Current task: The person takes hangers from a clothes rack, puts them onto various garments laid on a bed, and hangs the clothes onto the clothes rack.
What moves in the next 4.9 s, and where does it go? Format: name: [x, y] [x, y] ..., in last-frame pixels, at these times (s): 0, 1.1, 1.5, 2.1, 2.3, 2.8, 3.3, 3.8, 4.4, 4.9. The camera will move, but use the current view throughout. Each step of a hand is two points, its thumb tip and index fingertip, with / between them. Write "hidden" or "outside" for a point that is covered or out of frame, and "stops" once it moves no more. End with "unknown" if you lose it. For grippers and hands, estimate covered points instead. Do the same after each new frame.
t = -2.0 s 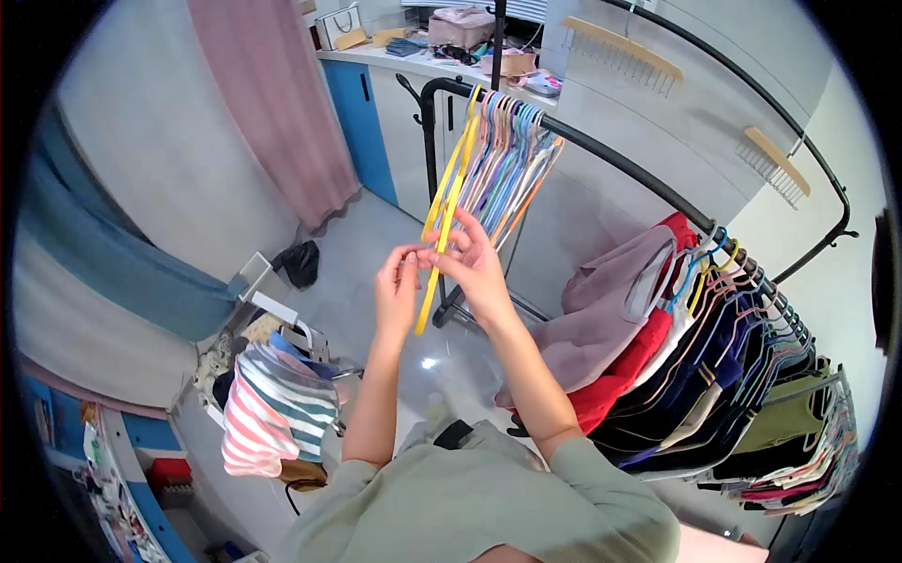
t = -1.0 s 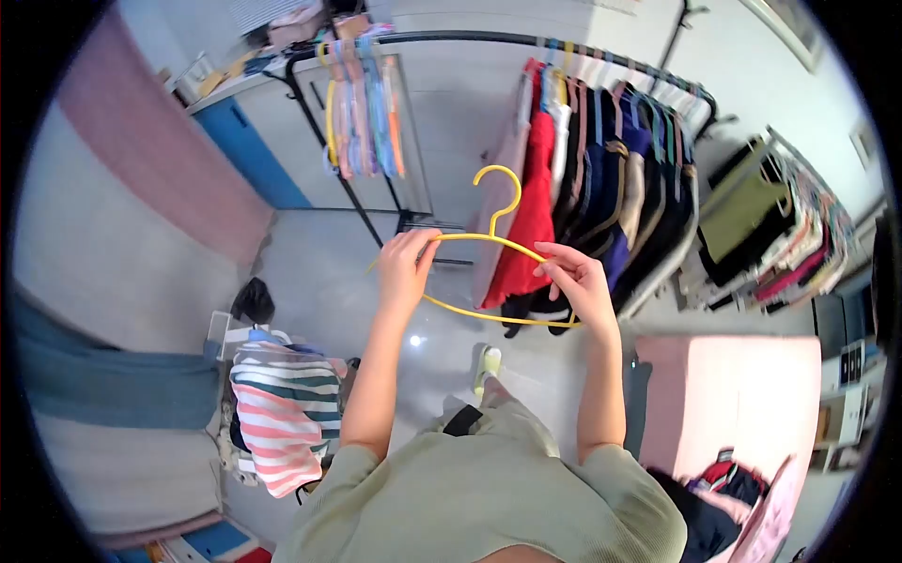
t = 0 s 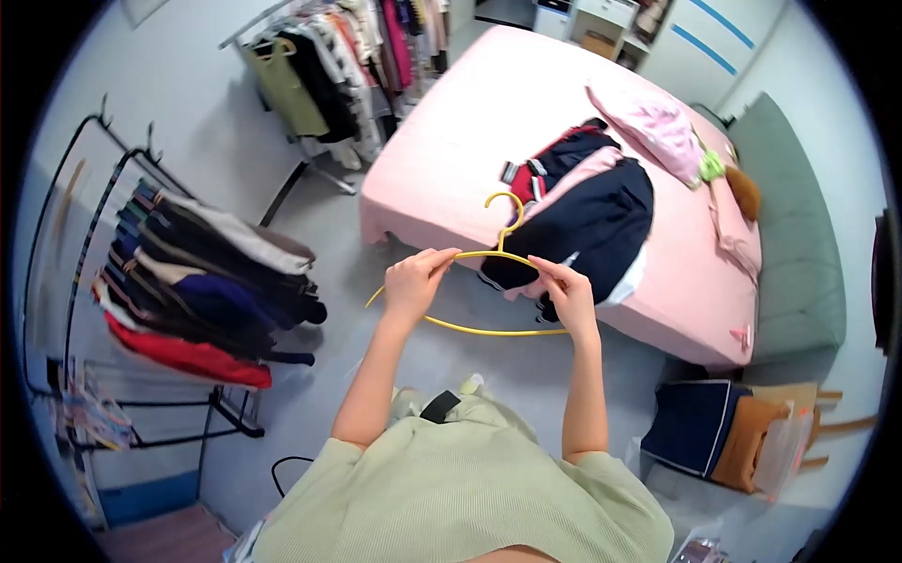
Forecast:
yellow plastic hanger: [495, 265] [598, 198] [613, 221] [623, 213] [621, 218] [657, 227] [616, 190] [619, 177] [636, 196] [628, 174]
black top with pale lining: hidden hidden hidden hidden [598, 191] [598, 191] [598, 191] [609, 188] [615, 198] [619, 181]
dark navy garment: [589, 232] [589, 232] [589, 232] [615, 212] [621, 211] [646, 187] [650, 197] stops
pink hoodie: [571, 183] [571, 183] [571, 183] [571, 183] [571, 183] [571, 183] [579, 174] [587, 172] stops
left hand: [450, 262]/[455, 253] [588, 181]/[590, 180] [588, 191]/[590, 185] [593, 192]/[590, 169] [601, 199]/[596, 195] [627, 207]/[623, 202] [604, 184]/[602, 163] [626, 191]/[624, 191] [624, 177]/[625, 173] [635, 151]/[640, 147]
right hand: [544, 278]/[534, 258] [611, 193]/[609, 194] [623, 214]/[624, 213] [621, 201]/[631, 196] [623, 206]/[627, 206] [662, 218]/[659, 214] [614, 173]/[618, 179] [623, 164]/[624, 172] [630, 185]/[629, 185] [631, 163]/[645, 159]

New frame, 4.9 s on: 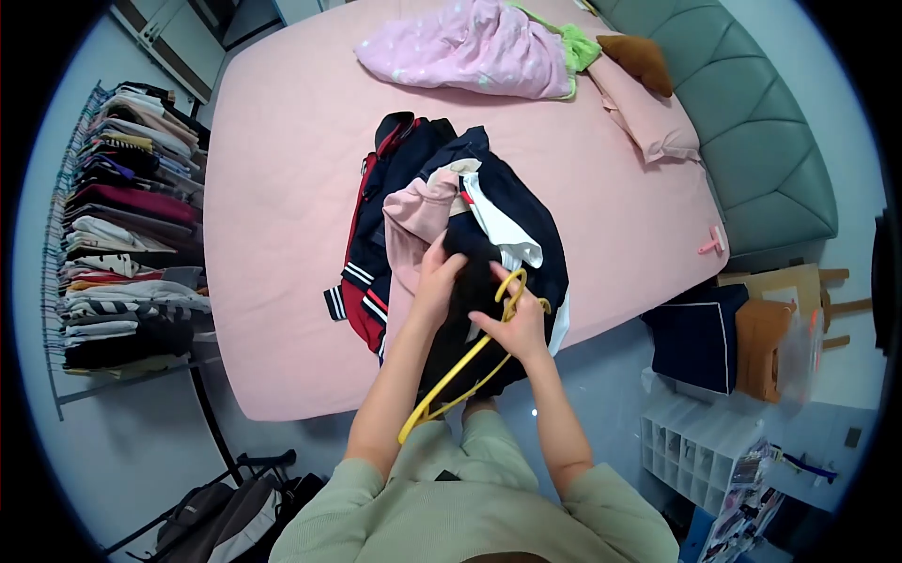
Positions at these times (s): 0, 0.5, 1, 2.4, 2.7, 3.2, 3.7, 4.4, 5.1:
yellow plastic hanger: [476, 352] [512, 309] [608, 272] [618, 253] [605, 267] [500, 272] [217, 398] [219, 446] [237, 522]
black top with pale lining: [469, 303] [481, 314] [506, 278] [479, 238] [398, 175] [279, 271] [161, 437] [220, 508] outside
pink hoodie: [414, 239] [433, 238] [442, 232] [410, 357] stops
left hand: [467, 258]/[472, 230] [483, 268]/[480, 222] [441, 233]/[440, 204] [378, 160]/[392, 151] [152, 76]/[154, 47] [59, 320]/[56, 340] unknown
right hand: [472, 314]/[494, 266] [538, 232]/[540, 243] [611, 143]/[598, 144] [657, 162]/[654, 163] [660, 125]/[654, 105] [523, 129]/[511, 89] [149, 326]/[128, 315] [157, 401]/[148, 395] [184, 495]/[191, 492]

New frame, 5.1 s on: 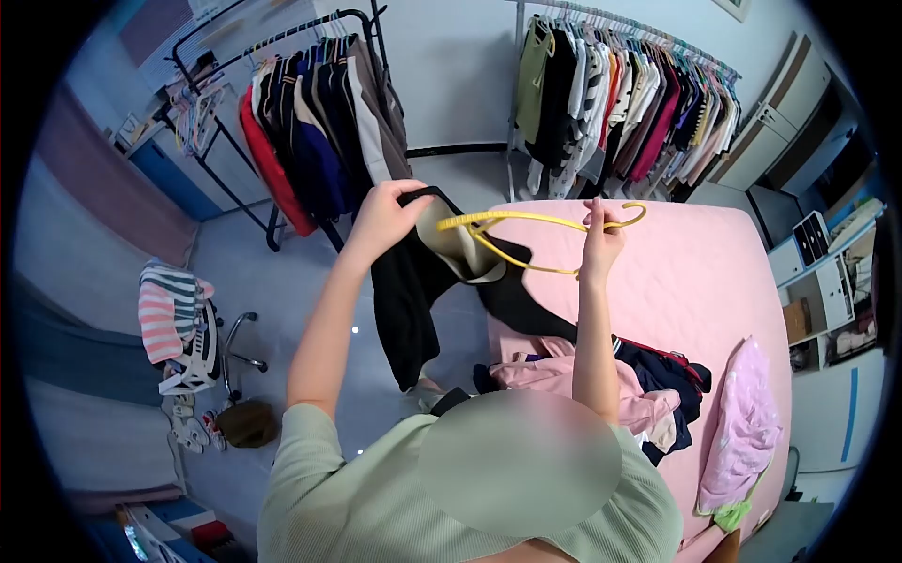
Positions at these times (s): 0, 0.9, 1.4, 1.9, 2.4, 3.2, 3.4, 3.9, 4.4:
yellow plastic hanger: [543, 229] [403, 201] [332, 191] [294, 210] [277, 212] [298, 208] [312, 199] [327, 207] [317, 211]
black top with pale lining: [430, 274] [342, 268] [308, 269] [287, 280] [286, 268] [286, 273] [302, 268] [309, 272] [298, 276]
left hand: [426, 198]/[426, 192] [373, 192]/[372, 183] [302, 194]/[303, 185] [266, 211]/[274, 207] [238, 227]/[246, 228] [260, 218]/[259, 217] [259, 232]/[260, 225] [264, 240]/[264, 228] [260, 241]/[262, 228]
right hand: [596, 202]/[586, 204] [365, 159]/[380, 167] [356, 251]/[355, 245] [348, 255]/[334, 241] [384, 192]/[375, 181] [316, 209]/[331, 201] [338, 198]/[351, 192] [352, 209]/[357, 201] [343, 210]/[349, 199]

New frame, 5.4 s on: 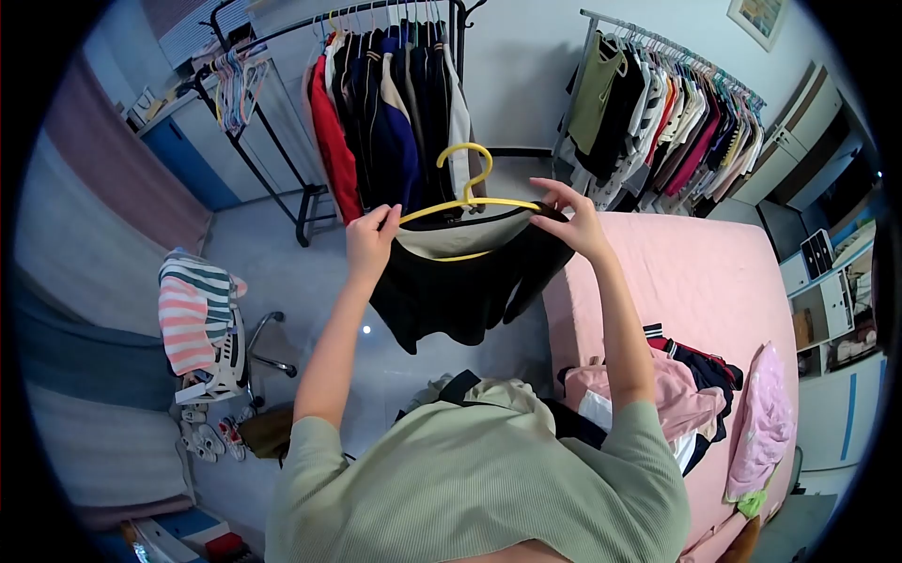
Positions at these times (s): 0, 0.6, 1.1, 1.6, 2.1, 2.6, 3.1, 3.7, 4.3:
yellow plastic hanger: [467, 207] [428, 190] [380, 123] [303, 127] [258, 111] [261, 89] [289, 46] [283, 51] [308, 43]
black top with pale lining: [462, 281] [439, 272] [413, 213] [363, 192] [287, 188] [284, 159] [306, 107] [298, 110] [319, 99]
left hand: [399, 207]/[390, 216] [361, 193]/[352, 208] [324, 145]/[322, 140] [316, 139]/[319, 135] [275, 142]/[261, 121] [270, 116]/[262, 99] [291, 68]/[287, 57] [280, 73]/[278, 62] [306, 69]/[304, 59]
right hand: [536, 219]/[534, 194] [494, 193]/[494, 189] [435, 124]/[430, 136] [330, 141]/[320, 144] [261, 131]/[258, 130] [256, 109]/[254, 107] [284, 63]/[281, 64] [275, 72]/[272, 69] [299, 57]/[301, 54]

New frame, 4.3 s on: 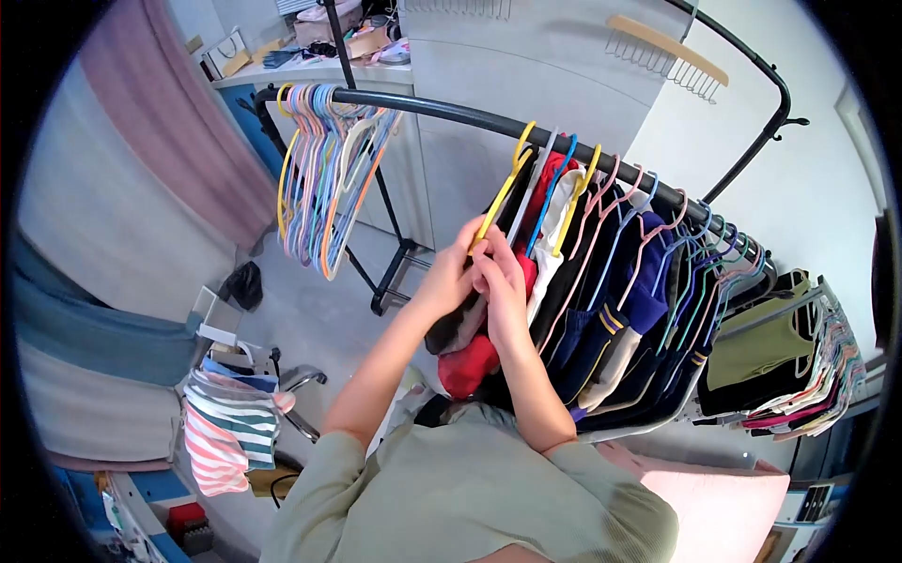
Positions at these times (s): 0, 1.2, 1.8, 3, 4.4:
yellow plastic hanger: [506, 186] [498, 202] stops
light blue thin hanger: hidden hidden [320, 168] [296, 210] outside
left hand: [481, 258]/[483, 220] [312, 224]/[309, 205] [313, 220]/[308, 194] [291, 204]/[289, 173] outside
right hand: [478, 255]/[482, 222] [308, 221]/[318, 198] [304, 202]/[327, 187] [290, 219]/[299, 200] outside

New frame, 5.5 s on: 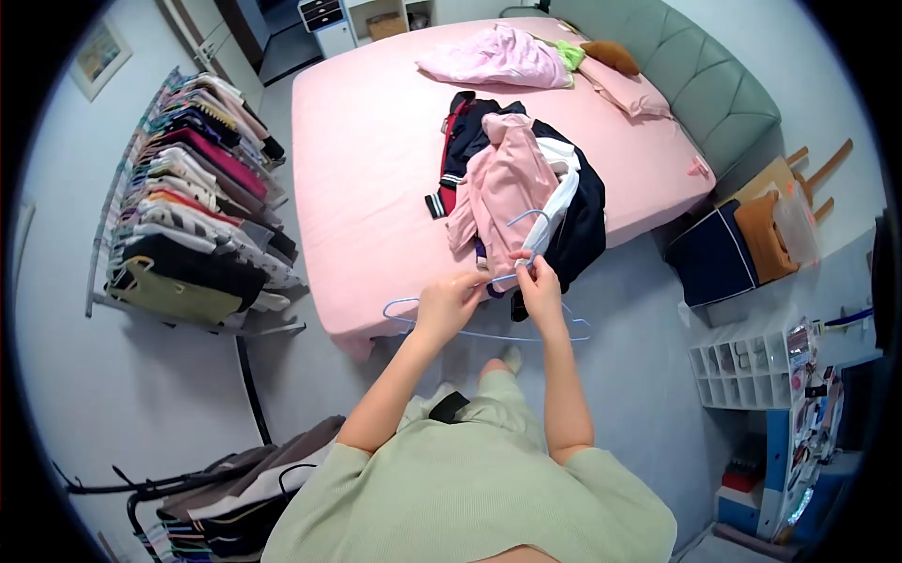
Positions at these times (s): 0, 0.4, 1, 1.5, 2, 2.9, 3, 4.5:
dark navy garment: [581, 225] [581, 225] [581, 225] [576, 213] [578, 185] [566, 185] [560, 186] [457, 359]
white T-shirt: [560, 183] [560, 183] [548, 191] [541, 216] [537, 222] [531, 214] stops
light blue thin hanger: [500, 293] [567, 216] [577, 199] [571, 191] [580, 214] [603, 164] [608, 153] [521, 308]
left hand: [480, 288]/[487, 279] [543, 217]/[546, 210] [556, 192]/[553, 189] [557, 174]/[555, 172] [538, 171]/[534, 162] [557, 149]/[559, 148] [544, 137]/[546, 139] [416, 363]/[422, 349]
right hand: [518, 265]/[516, 257] [572, 197]/[573, 190] [567, 187]/[570, 188] [562, 189]/[562, 183] [566, 199]/[575, 202] [602, 158]/[601, 149] [613, 144]/[609, 134] [502, 292]/[483, 289]

